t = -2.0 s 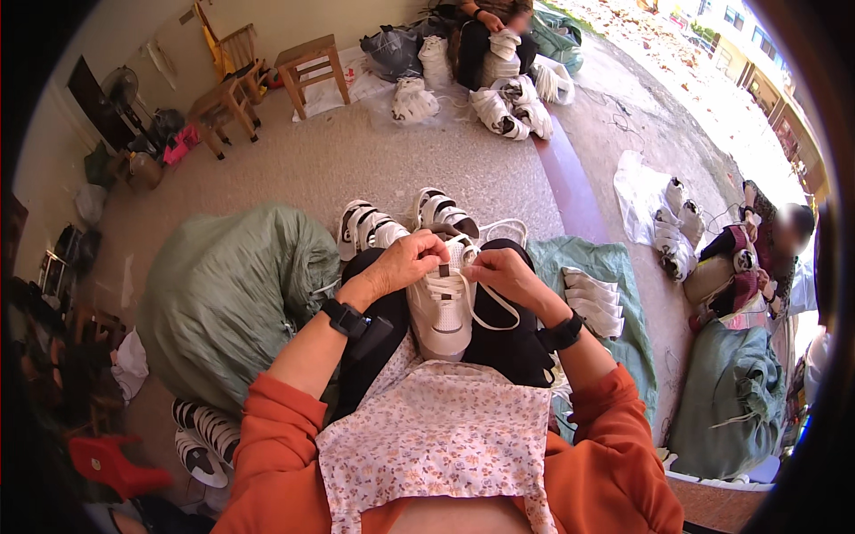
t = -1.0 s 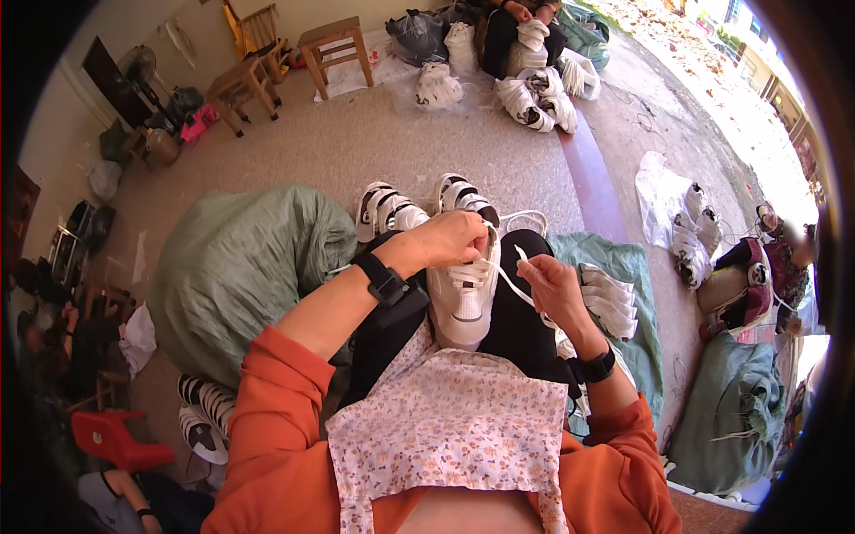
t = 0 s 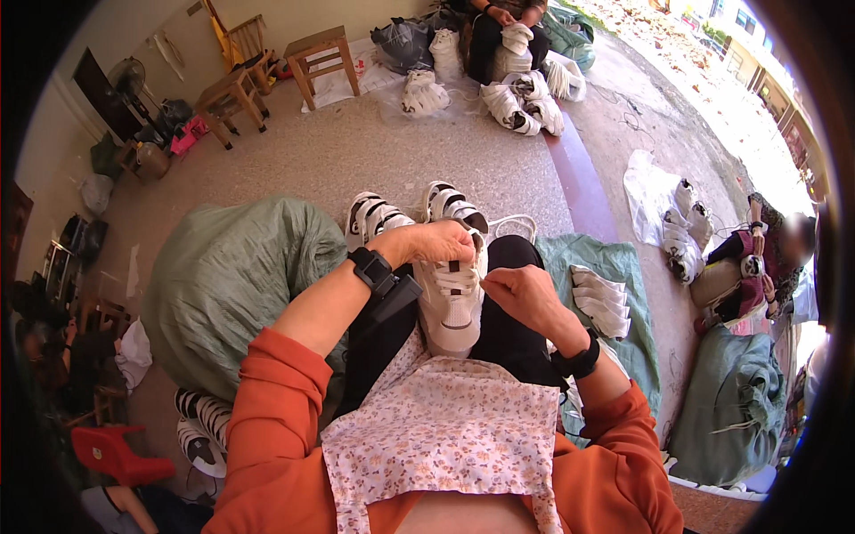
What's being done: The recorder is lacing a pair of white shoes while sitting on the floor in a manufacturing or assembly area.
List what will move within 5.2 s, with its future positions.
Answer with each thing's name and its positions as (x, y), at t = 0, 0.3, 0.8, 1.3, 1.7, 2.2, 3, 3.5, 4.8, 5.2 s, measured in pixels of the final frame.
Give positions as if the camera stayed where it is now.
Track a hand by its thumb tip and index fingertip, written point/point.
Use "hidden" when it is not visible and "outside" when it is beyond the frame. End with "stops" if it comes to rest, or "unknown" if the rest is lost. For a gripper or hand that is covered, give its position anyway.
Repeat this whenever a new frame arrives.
white shoelace: (466, 275) (464, 275) (461, 276) (454, 269) (456, 267) (473, 259) (459, 265) (473, 262) (463, 274) (462, 274)
left hand: (472, 261)/(470, 265) (470, 261)/(469, 265) (469, 266)/(461, 269) (466, 256)/(471, 253) (469, 252)/(464, 248) (440, 268)/(432, 262) (424, 242)/(432, 235) (465, 248)/(469, 239) (469, 264)/(472, 258) (468, 264)/(471, 257)
right hand: (488, 283)/(489, 284) (483, 287)/(483, 289) (471, 269)/(480, 266) (469, 266)/(477, 264) (465, 265)/(469, 264) (665, 127)/(655, 120) (512, 261)/(515, 272) (582, 231)/(571, 231) (491, 268)/(490, 267) (486, 262)/(489, 276)

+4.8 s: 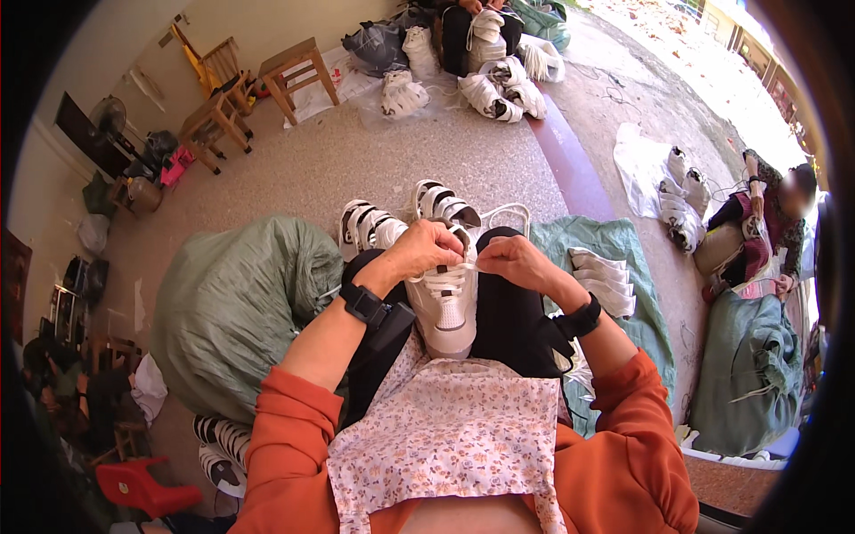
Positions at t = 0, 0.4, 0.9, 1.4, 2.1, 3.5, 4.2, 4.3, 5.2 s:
white shoelace: (454, 274) (452, 274) (464, 271) (473, 264) (432, 255) (442, 273) (448, 266) stops
left hand: (458, 262)/(461, 256) (458, 263)/(460, 255) (457, 255)/(455, 251) (455, 265)/(450, 260) (292, 163)/(288, 168) (427, 284)/(420, 254) (426, 278)/(421, 266) (426, 279)/(420, 268) (423, 276)/(413, 264)
right hand: (481, 264)/(481, 263) (476, 258)/(480, 272) (487, 237)/(490, 265) (511, 220)/(510, 205) (473, 241)/(465, 238) (440, 246)/(432, 239) (471, 231)/(474, 230) (472, 236)/(475, 235) (464, 257)/(469, 246)

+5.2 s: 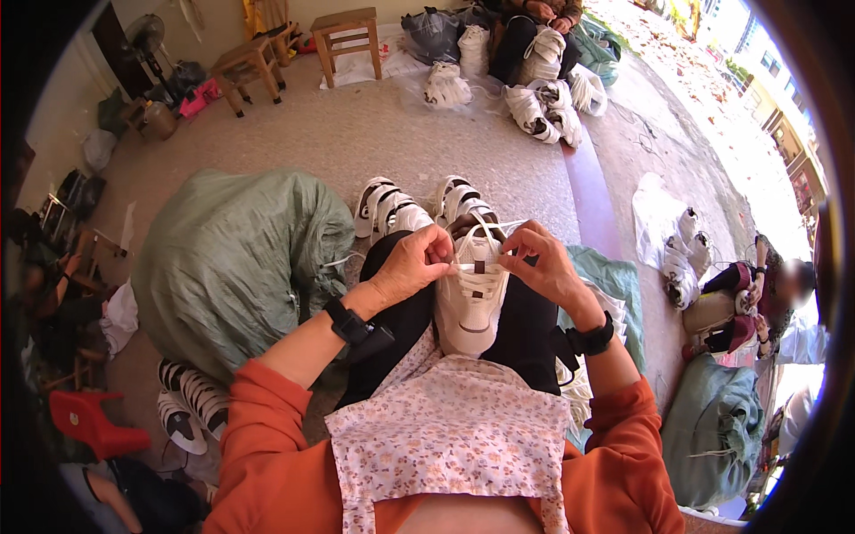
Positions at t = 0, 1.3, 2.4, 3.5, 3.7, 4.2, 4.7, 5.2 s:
left hand: (456, 269)/(449, 255) (451, 278)/(450, 269) (456, 272)/(451, 262) (453, 278)/(443, 273) (465, 238)/(463, 246) (474, 257)/(469, 258) (464, 254)/(474, 255) (472, 255)/(478, 254)
right hand: (503, 261)/(508, 251) (464, 253)/(465, 249) (463, 254)/(464, 247) (514, 279)/(517, 272) (508, 260)/(512, 253) (496, 238)/(501, 236) (507, 220)/(509, 231) (485, 231)/(491, 246)

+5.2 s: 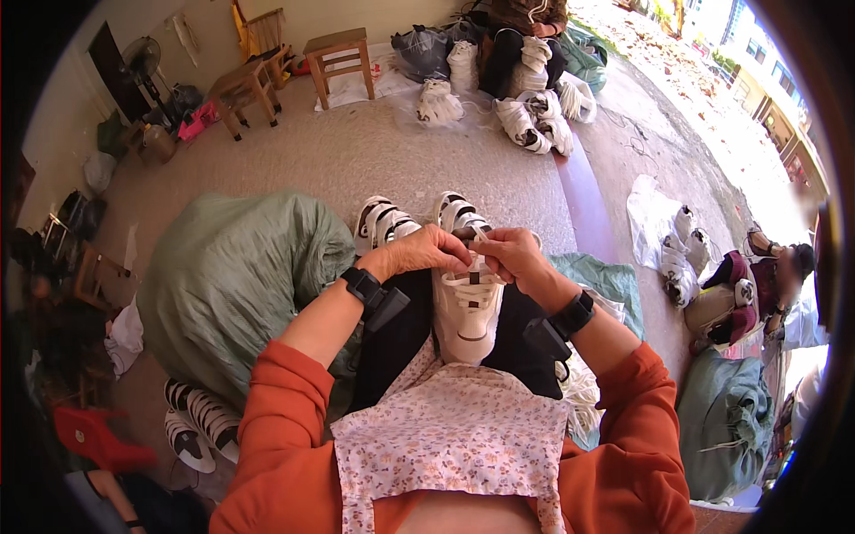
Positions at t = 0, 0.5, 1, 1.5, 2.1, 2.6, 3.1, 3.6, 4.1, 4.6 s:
left hand: (466, 267)/(472, 266) (473, 258)/(475, 257) (478, 255)/(484, 256) (454, 255)/(462, 254) (350, 260)/(346, 272) (484, 263)/(486, 258) (485, 270)/(487, 263) (486, 267)/(488, 260) (416, 240)/(413, 238) (422, 290)/(426, 299)
right hand: (477, 243)/(484, 258) (515, 207)/(507, 215) (495, 229)/(498, 246) (523, 239)/(517, 245) (604, 245)/(593, 243) (509, 270)/(504, 281) (508, 273)/(510, 285) (502, 265)/(504, 278) (541, 242)/(513, 256) (521, 274)/(507, 255)

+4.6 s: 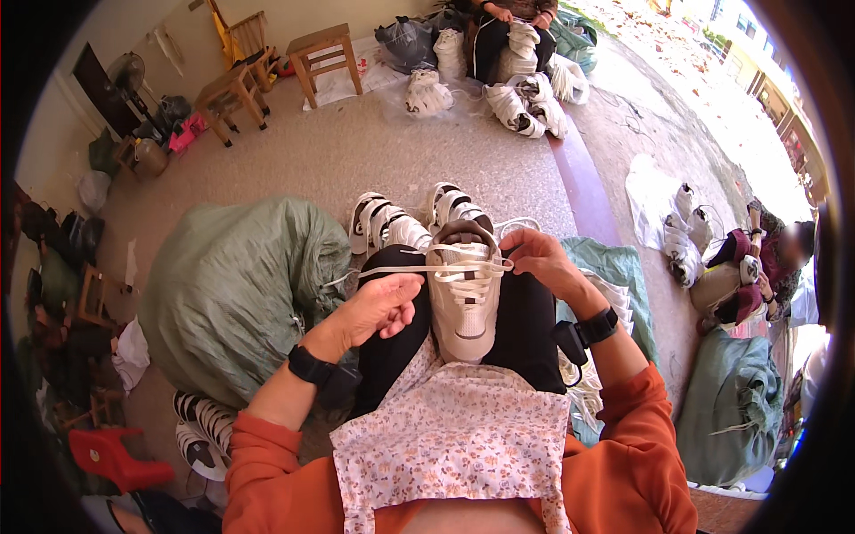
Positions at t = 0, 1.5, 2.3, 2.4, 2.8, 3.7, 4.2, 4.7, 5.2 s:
left hand: (415, 289)/(421, 297) (425, 260)/(421, 264) (431, 261)/(422, 268) (434, 259)/(425, 267) (432, 261)/(424, 266) (423, 283)/(412, 289) (421, 283)/(422, 271) (424, 287)/(420, 276) (434, 254)/(435, 245)
right hand: (518, 264)/(502, 246) (456, 261)/(448, 253) (448, 265)/(445, 257) (449, 264)/(446, 256) (446, 263)/(445, 254) (492, 235)/(495, 234) (528, 232)/(531, 232) (522, 237)/(522, 237) (519, 236)/(520, 237)

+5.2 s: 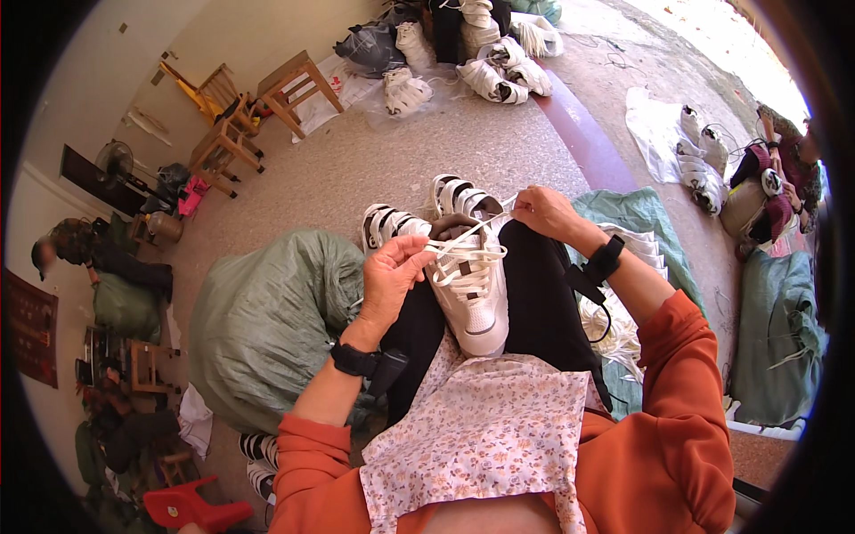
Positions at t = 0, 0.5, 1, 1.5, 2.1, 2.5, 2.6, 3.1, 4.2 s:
white sneaker: (472, 290) (472, 290) (470, 291) (470, 293) (470, 293) (469, 288) (446, 268) (400, 303) (448, 299)
white shoelace: (466, 255) (468, 259) (463, 262) (463, 267) (468, 262) (457, 262) (415, 243) (368, 294) hidden
white sneaker: hidden hidden hidden hidden hidden hidden (490, 325) (474, 291) (494, 273)
left hand: (429, 256)/(429, 247) (431, 286)/(427, 280) (443, 289)/(433, 277) (437, 291)/(435, 283) (447, 257)/(442, 244) (452, 239)/(454, 233) (409, 222)/(416, 216) (358, 285)/(360, 270) (483, 239)/(491, 225)
right hand: (518, 212)/(521, 213) (515, 210)/(506, 208) (500, 260)/(494, 249) (502, 267)/(504, 251) (510, 265)/(500, 226) (525, 253)/(510, 221) (527, 241)/(517, 215) (483, 241)/(481, 236) (531, 207)/(529, 212)

